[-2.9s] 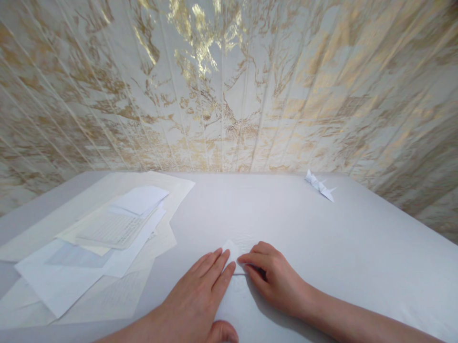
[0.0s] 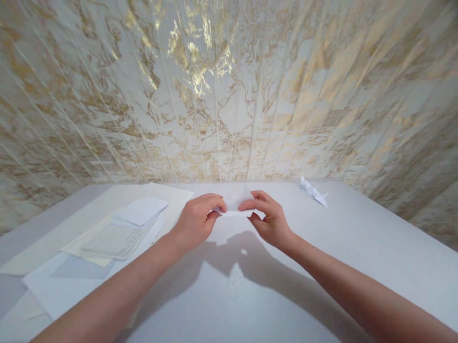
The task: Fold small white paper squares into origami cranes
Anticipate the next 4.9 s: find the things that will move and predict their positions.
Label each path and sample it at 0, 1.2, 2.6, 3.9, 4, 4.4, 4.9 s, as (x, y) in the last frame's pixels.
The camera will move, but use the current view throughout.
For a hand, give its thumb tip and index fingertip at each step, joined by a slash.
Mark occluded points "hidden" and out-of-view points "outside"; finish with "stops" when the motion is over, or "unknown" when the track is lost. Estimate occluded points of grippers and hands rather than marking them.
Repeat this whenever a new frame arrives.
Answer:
left hand: (215, 211)/(224, 217) (223, 212)/(218, 192) (227, 216)/(224, 199) (231, 219)/(221, 207) (231, 220)/(221, 207) (231, 222)/(220, 206) (236, 221)/(226, 208)
right hand: (250, 214)/(240, 214) (241, 215)/(245, 201) (237, 219)/(241, 223) (236, 216)/(242, 213) (236, 217)/(242, 212) (235, 218)/(245, 205) (235, 219)/(244, 208)

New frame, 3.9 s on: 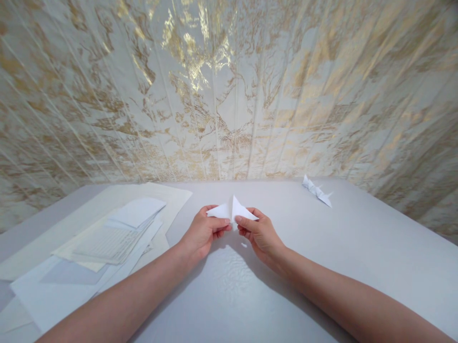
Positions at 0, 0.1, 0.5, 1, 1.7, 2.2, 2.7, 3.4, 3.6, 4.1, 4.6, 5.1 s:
small white origami paper: (233, 211) (233, 211) (233, 212) (233, 212) (232, 213) (231, 216) (232, 215) (229, 216) (228, 216) (233, 219) stops
left hand: (231, 221)/(220, 208) (230, 221)/(220, 208) (230, 223)/(219, 206) (235, 223)/(225, 208) (235, 220)/(232, 221) (236, 221)/(235, 220) (233, 214)/(232, 217) (227, 213)/(222, 207) (227, 217)/(221, 205) (231, 224)/(226, 205) (229, 222)/(228, 213) (229, 217)/(229, 216)
right hand: (236, 217)/(242, 214) (235, 218)/(242, 213) (234, 220)/(245, 205) (235, 220)/(244, 209) (237, 219)/(234, 226) (235, 216)/(243, 225) (237, 214)/(245, 223) (236, 224)/(238, 226) (235, 223)/(237, 222) (239, 221)/(238, 220) (241, 217)/(241, 219) (240, 214)/(241, 217)

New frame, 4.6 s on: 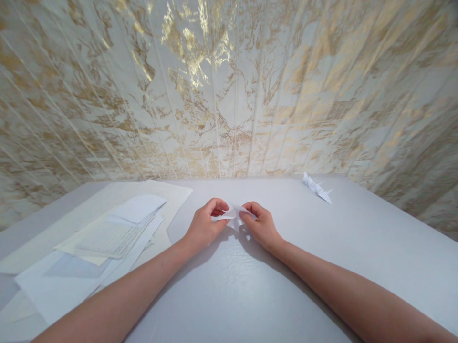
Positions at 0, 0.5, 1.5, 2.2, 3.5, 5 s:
left hand: (229, 218)/(228, 210) (229, 213)/(229, 212) (232, 221)/(231, 220) (230, 216)/(229, 206) (234, 221)/(230, 209) (232, 211)/(234, 211)
right hand: (241, 212)/(241, 215) (240, 209)/(241, 213) (235, 221)/(236, 221) (239, 211)/(240, 209) (237, 210)/(243, 214) (234, 216)/(237, 215)

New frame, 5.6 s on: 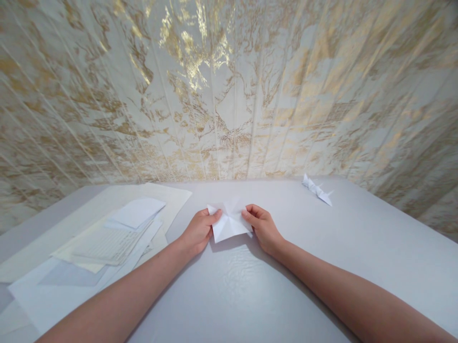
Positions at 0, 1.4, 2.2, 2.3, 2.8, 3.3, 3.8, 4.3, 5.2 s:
small white origami paper: (230, 221) (231, 209) (227, 209) (227, 213) (229, 215) (226, 217) (228, 224) (230, 225) (233, 227)
left hand: (226, 212)/(228, 210) (220, 211)/(220, 207) (216, 213)/(219, 207) (215, 213)/(220, 209) (219, 217)/(222, 211) (213, 216)/(219, 214) (217, 218)/(219, 221) (225, 222)/(225, 223) (230, 222)/(233, 210)
right hand: (241, 211)/(244, 216) (250, 210)/(244, 208) (244, 212)/(240, 202) (243, 213)/(240, 203) (239, 220)/(236, 213) (240, 222)/(236, 215) (243, 221)/(239, 222) (239, 220)/(236, 223) (236, 218)/(242, 223)

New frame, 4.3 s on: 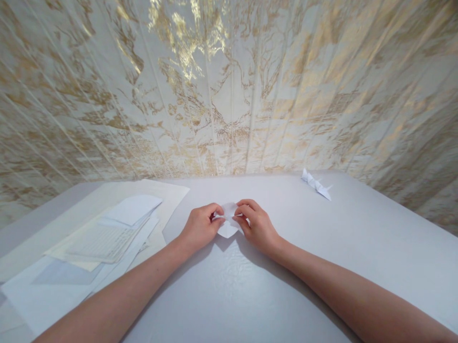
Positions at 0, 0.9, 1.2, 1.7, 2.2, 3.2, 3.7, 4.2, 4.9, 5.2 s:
small white origami paper: (228, 221) (231, 223) (232, 211) (228, 214) (234, 212) (234, 212) (233, 213) (233, 211) stops
left hand: (222, 218)/(223, 219) (227, 218)/(231, 206) (226, 226)/(223, 204) (228, 217)/(222, 221) (235, 222)/(226, 219) (232, 218)/(224, 223) (229, 216)/(222, 209) (227, 215)/(226, 225) (230, 216)/(227, 219) (229, 216)/(227, 217)
right hand: (237, 216)/(234, 218) (234, 214)/(240, 219) (237, 209)/(244, 216) (237, 213)/(235, 214) (234, 219)/(237, 198) (232, 218)/(237, 220) (232, 218)/(234, 216) (231, 218)/(233, 200) (234, 217)/(235, 196) (232, 217)/(238, 197)

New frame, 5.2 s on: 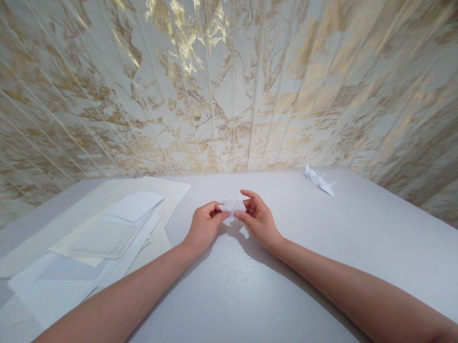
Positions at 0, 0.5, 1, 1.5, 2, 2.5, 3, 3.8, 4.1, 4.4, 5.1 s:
left hand: (231, 213)/(229, 213) (232, 213)/(221, 200) (233, 215)/(230, 212) (234, 217)/(231, 213) (232, 214)/(225, 215) (236, 222)/(230, 210) (235, 220)/(238, 214) (229, 211)/(221, 217) (229, 211)/(222, 216) (228, 211)/(222, 215) (229, 212)/(229, 216)
right hand: (234, 213)/(240, 193) (233, 214)/(240, 196) (235, 213)/(237, 212) (234, 216)/(235, 219) (234, 217)/(236, 220) (245, 215)/(238, 202) (236, 217)/(235, 212) (236, 212)/(243, 200) (236, 211)/(242, 206) (232, 214)/(238, 214) (237, 211)/(237, 216)

